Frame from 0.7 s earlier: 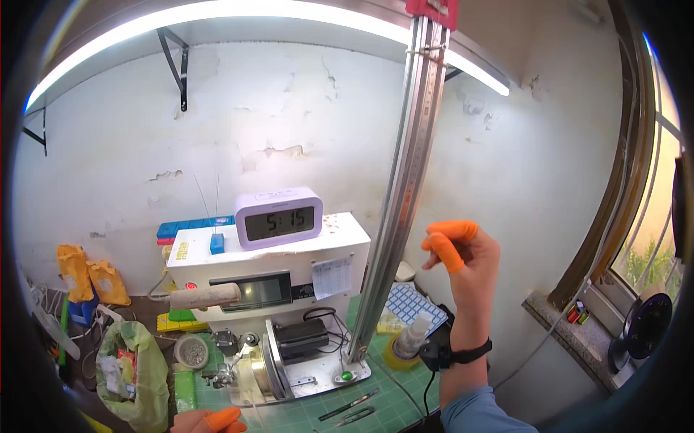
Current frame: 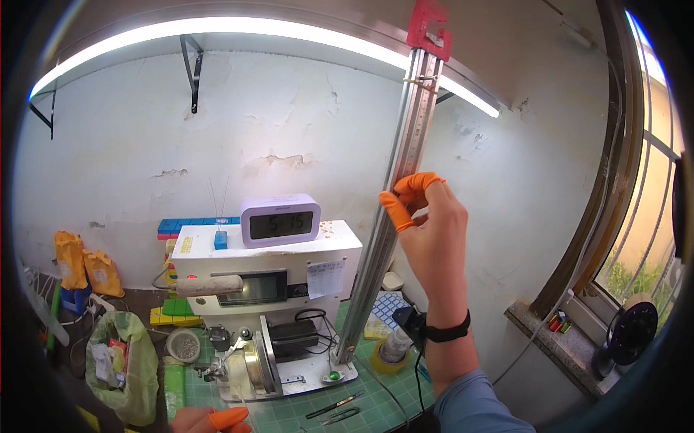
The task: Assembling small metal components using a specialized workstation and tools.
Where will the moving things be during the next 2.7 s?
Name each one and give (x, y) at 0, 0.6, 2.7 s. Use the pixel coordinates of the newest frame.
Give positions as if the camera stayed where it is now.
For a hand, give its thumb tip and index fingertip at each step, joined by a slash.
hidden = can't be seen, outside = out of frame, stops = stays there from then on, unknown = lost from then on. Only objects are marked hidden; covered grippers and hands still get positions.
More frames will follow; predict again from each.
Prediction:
thin clear line: (387, 194) (409, 216) (237, 360)
right hand: (392, 197)/(404, 193) (421, 211)/(413, 211) (301, 350)/(301, 345)

